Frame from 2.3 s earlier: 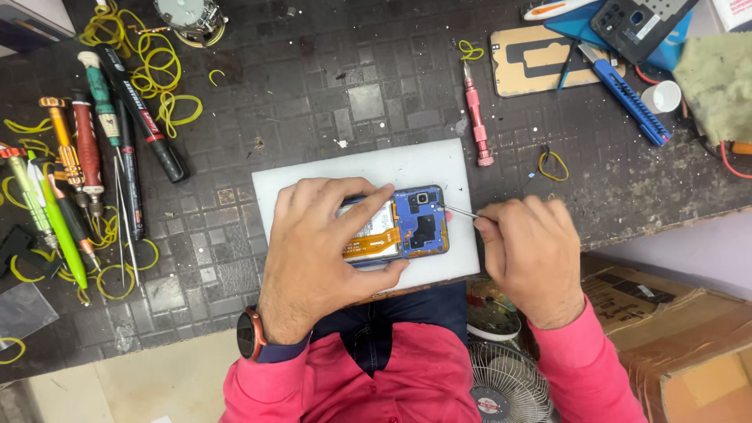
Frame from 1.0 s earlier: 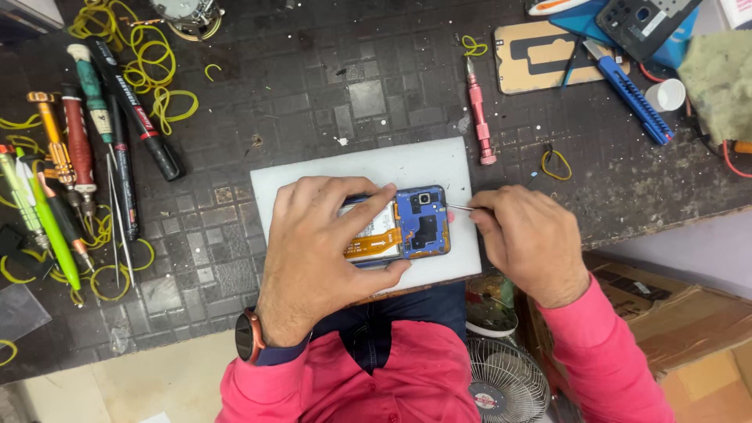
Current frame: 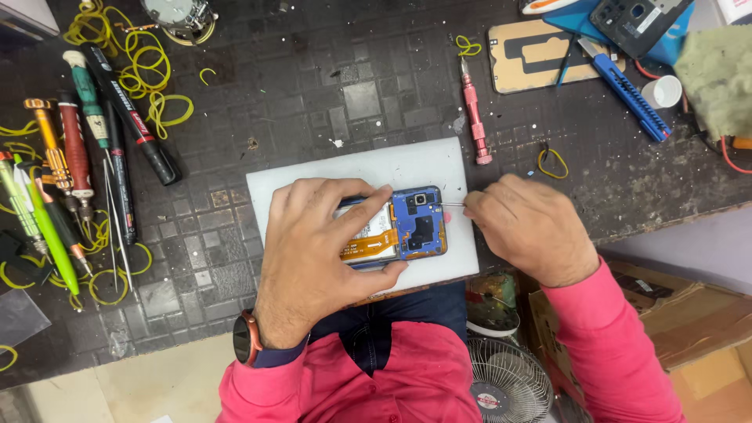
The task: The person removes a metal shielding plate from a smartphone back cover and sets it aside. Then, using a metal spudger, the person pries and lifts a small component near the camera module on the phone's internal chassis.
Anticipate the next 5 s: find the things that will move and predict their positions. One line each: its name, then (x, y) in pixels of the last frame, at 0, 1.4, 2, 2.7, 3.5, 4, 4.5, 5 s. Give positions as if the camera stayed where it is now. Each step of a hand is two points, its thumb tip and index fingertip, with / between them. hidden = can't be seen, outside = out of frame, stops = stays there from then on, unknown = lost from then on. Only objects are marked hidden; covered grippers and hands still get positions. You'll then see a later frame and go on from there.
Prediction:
right hand: (471, 209)/(471, 199) (474, 204)/(484, 195) (468, 208)/(475, 198) (467, 199)/(476, 187) (473, 192)/(469, 185) (472, 198)/(471, 194) (461, 198)/(468, 186) (465, 196)/(462, 183)

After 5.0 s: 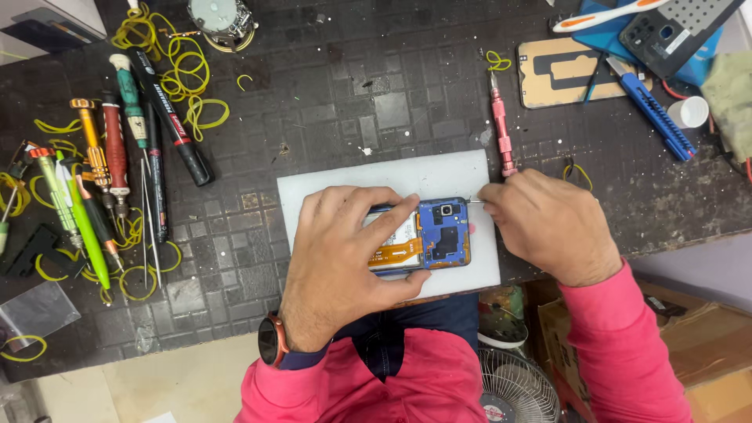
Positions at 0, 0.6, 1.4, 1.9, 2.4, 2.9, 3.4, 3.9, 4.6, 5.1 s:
blue smartphone with exposed battery: (402, 237) (404, 243) (404, 255) (404, 255) (404, 255) (404, 255) (404, 255) (404, 255) (399, 237) (405, 245)
long metal tweezers: (508, 203) (517, 201) (536, 258) (519, 295) (574, 322) (585, 299) (599, 272) (556, 226) (557, 211) (554, 213)
left hand: (419, 276)/(414, 202) (420, 277)/(415, 201) (444, 306)/(435, 264) (440, 294)/(424, 300) (444, 317)/(426, 327) (314, 298)/(309, 299) (287, 302)/(280, 288) (151, 328)/(24, 315) (397, 271)/(387, 195) (402, 257)/(384, 223)
right hand: (490, 206)/(487, 193) (496, 208)/(474, 194) (495, 274)/(481, 254) (469, 303)/(458, 293) (503, 304)/(502, 303) (625, 302)/(634, 300) (590, 260)/(605, 256) (541, 216)/(551, 209) (541, 203)/(549, 198) (539, 204)/(547, 200)

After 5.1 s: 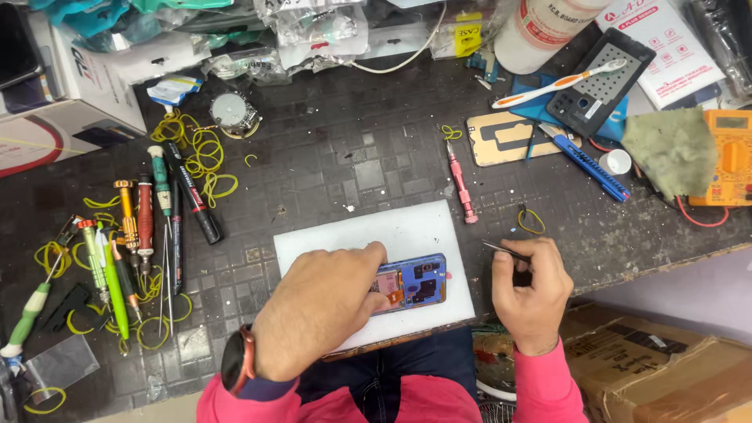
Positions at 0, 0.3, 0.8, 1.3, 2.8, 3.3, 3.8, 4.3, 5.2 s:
blue smartphone with exposed battery: (382, 288) (381, 280) (362, 289) (356, 286) (371, 264) (365, 266) (380, 271) (380, 266) (396, 265)
long metal tweezers: (518, 256) (504, 275) (507, 270) (493, 274) (499, 269) (476, 244) (452, 220) (573, 233) (547, 239)
left hand: (384, 302)/(368, 273) (374, 297)/(360, 258) (366, 295)/(348, 255) (371, 297)/(346, 261) (374, 356)/(318, 346) (344, 333)/(321, 332) (342, 331)/(317, 334) (357, 332)/(331, 336) (434, 254)/(433, 219)
right hand: (505, 249)/(510, 245) (480, 271)/(490, 253) (489, 266)/(494, 257) (478, 274)/(481, 267) (474, 266)/(477, 260) (409, 311)/(405, 235) (432, 293)/(408, 228) (563, 235)/(552, 229) (531, 263)/(532, 251)

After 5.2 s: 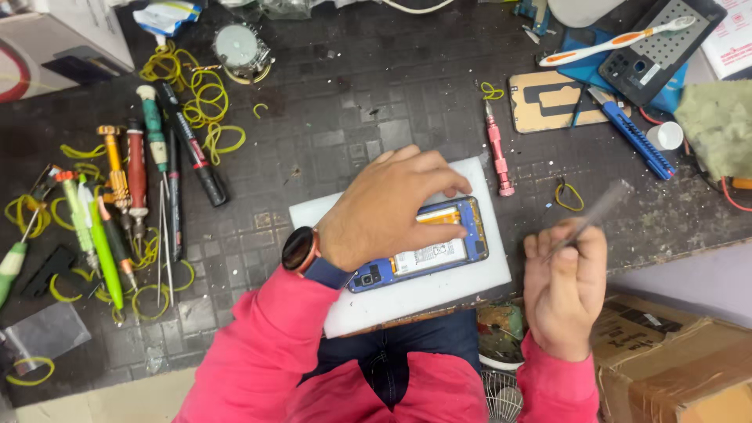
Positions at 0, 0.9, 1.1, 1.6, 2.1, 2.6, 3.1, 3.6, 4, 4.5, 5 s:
blue smartphone with exposed battery: (414, 244) (415, 248) (414, 250) (412, 251) (411, 264) stops
long metal tweezers: (584, 223) (521, 328) (517, 326) (511, 323) (516, 325) (560, 332) (550, 317) (525, 318) (521, 317) (506, 319) (504, 319)
left hand: (461, 235)/(461, 196) (459, 240)/(465, 201) (457, 240)/(463, 202) (454, 243)/(462, 206) (457, 257)/(460, 219) (464, 253)/(457, 211) (459, 273)/(460, 215) (452, 292)/(462, 216) stops
right hand: (563, 248)/(563, 235) (499, 280)/(522, 304) (495, 279)/(513, 301) (487, 272)/(503, 293) (486, 276)/(510, 294) (548, 322)/(562, 287) (546, 319)/(554, 298) (507, 307)/(513, 296) (503, 304)/(514, 301) (489, 308)/(497, 309) (487, 305)/(494, 305)

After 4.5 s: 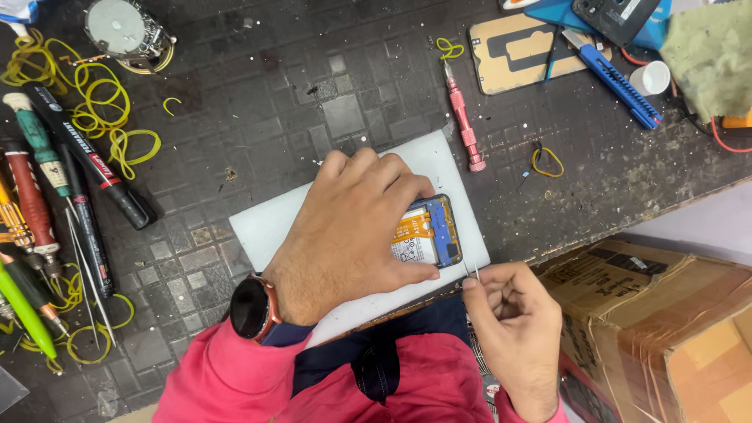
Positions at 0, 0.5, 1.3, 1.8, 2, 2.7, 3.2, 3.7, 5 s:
long metal tweezers: (488, 295) (486, 296) (482, 292) (495, 278) (507, 288) (525, 313) (575, 298) (556, 225) (517, 182)
right hand: (469, 284)/(478, 285) (467, 283)/(475, 282) (461, 272)/(472, 278) (472, 263)/(480, 265) (493, 275)/(501, 269) (542, 330)/(524, 319) (510, 297)/(516, 285) (518, 232)/(505, 222) (480, 195)/(476, 212)

